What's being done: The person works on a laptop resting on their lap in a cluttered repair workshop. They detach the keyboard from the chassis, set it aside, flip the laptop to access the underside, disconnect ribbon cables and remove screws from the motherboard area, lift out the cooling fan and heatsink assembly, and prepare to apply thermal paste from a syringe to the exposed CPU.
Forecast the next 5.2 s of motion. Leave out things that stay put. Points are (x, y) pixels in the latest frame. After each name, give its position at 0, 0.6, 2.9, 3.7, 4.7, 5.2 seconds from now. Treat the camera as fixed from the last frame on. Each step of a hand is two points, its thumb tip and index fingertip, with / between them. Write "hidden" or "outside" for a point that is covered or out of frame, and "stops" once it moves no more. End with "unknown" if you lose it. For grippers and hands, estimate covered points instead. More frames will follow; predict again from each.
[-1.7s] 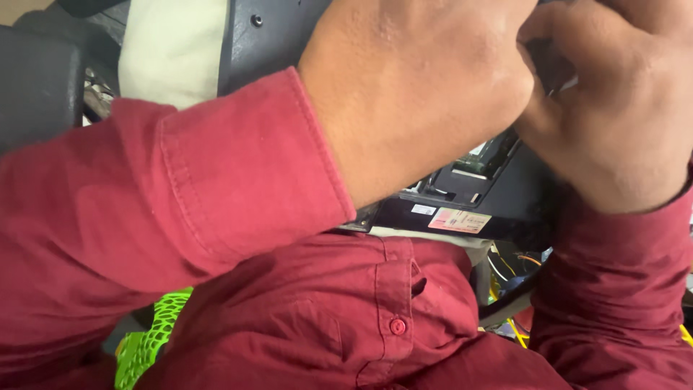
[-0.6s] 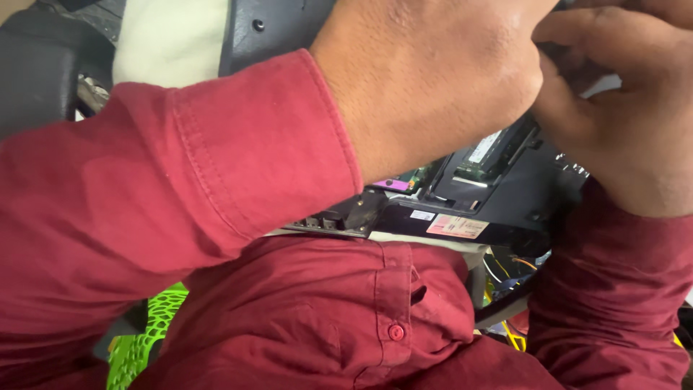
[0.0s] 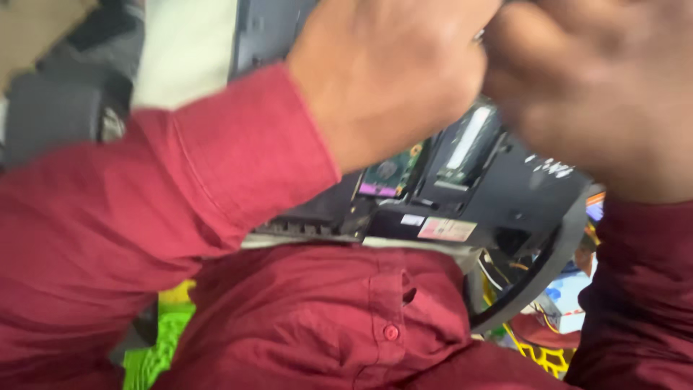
long metal tweezers: hidden hidden hidden outside outside (604, 87)
left hand: (439, 72)/(425, 72) (426, 81)/(415, 79) (445, 68)/(437, 59) (442, 67)/(439, 52) (446, 79)/(443, 56) (463, 68)/(460, 57)
right hand: (532, 91)/(516, 78) (462, 70)/(490, 75) outside outside (579, 180)/(583, 155) (516, 83)/(565, 78)

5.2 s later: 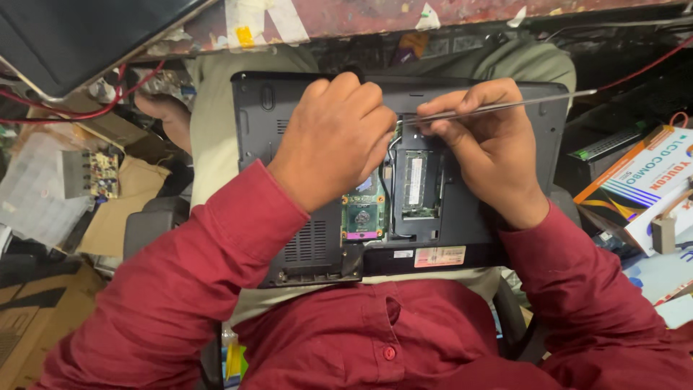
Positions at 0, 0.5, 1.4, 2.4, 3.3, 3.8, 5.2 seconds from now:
long metal tweezers: (504, 105) (499, 103) (494, 135) (488, 142) (487, 145) (488, 126) (509, 91)
left hand: (389, 135)/(380, 131) (392, 129)/(379, 124) (374, 130)/(377, 127) (364, 140)/(355, 141) (375, 147)/(365, 137) (385, 144)/(367, 143) (376, 148)/(397, 122)
right hand: (441, 125)/(469, 110) (436, 126)/(464, 113) (432, 133)/(453, 129) (428, 133)/(450, 134) (427, 135)/(445, 135) (434, 134)/(467, 120) (469, 111)/(492, 92)

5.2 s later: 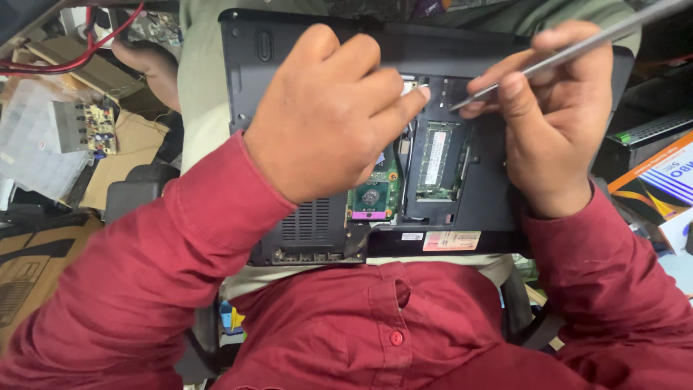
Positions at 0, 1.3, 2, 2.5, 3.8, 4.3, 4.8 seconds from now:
long metal tweezers: (568, 53) (567, 48) outside outside hidden hidden hidden
heatsink with copper heat pipe: hidden outside outside outside (464, 306) (384, 374) (360, 266)
left hand: (391, 120)/(419, 89) (370, 99)/(363, 92) (358, 103)/(358, 34) (305, 51)/outside outside outside (311, 331)/(314, 329)
right hand: (508, 77)/(540, 54) (525, 73)/(538, 31) outside (527, 180)/(561, 164) (436, 355)/(476, 370) (612, 353)/(642, 218) (601, 226)/(583, 158)

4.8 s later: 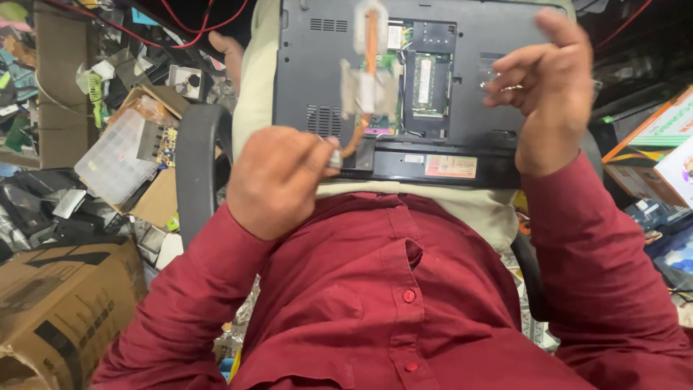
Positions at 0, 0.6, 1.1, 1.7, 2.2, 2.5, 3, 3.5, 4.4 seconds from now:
heatsink with copper heat pipe: (367, 91) (256, 46) (277, 47) (281, 43) (282, 42) (285, 43) (290, 62) (303, 64) (291, 7)
small light blue thermal pad: (373, 72) (373, 72) (373, 72) (373, 72) (373, 72) (373, 73) (372, 75) (371, 67) (362, 37)
left hand: (324, 166)/(327, 139) (243, 102)/(267, 80) (255, 107)/(283, 89) (261, 106)/(285, 89) (262, 104)/(286, 89) (262, 101)/(287, 88) (269, 105)/(296, 102) (294, 116)/(299, 132) (305, 29)/(288, 48)
right hand: (560, 65)/(539, 36) (382, 81)/(383, 65) (375, 79)/(381, 69) (378, 74)/(389, 70) (376, 71)/(387, 71) (379, 69)/(391, 67) (383, 73)/(387, 67) (386, 69)/(386, 60) (384, 28)/(396, 33)

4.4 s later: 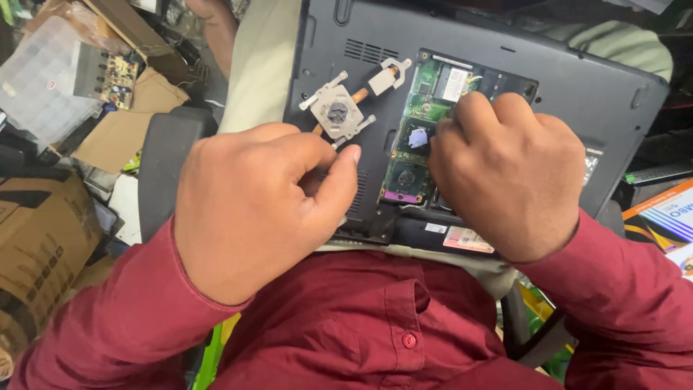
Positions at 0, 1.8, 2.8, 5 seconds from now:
heatsink with copper heat pipe: (336, 113) (400, 70) stops
left hand: (352, 157)/(322, 173) (415, 131)/(412, 139) (405, 121)/(402, 116) unknown
right hand: (451, 134)/(467, 155) outside (460, 185)/(473, 175) outside

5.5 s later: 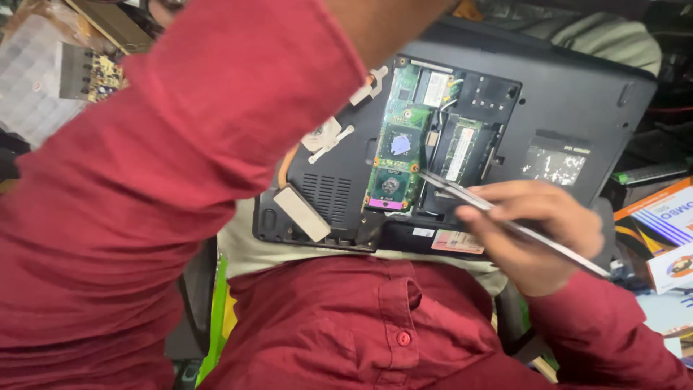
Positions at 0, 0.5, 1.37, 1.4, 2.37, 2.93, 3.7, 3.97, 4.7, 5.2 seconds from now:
long metal tweezers: (511, 224) (488, 207) (502, 201) (502, 202) (499, 206) (506, 209) (525, 198) (527, 183) (516, 177) outside
small light blue thermal pad: (400, 144) (400, 144) hidden hidden hidden hidden hidden (438, 63) outside outside
right hand: (468, 209)/(505, 207) (444, 193)/(470, 190) (452, 184)/(477, 188) (452, 185)/(476, 189) (446, 192)/(476, 194) (451, 189)/(482, 192) (481, 182)/(516, 183) (483, 169)/(514, 176) (472, 167)/(495, 167) outside

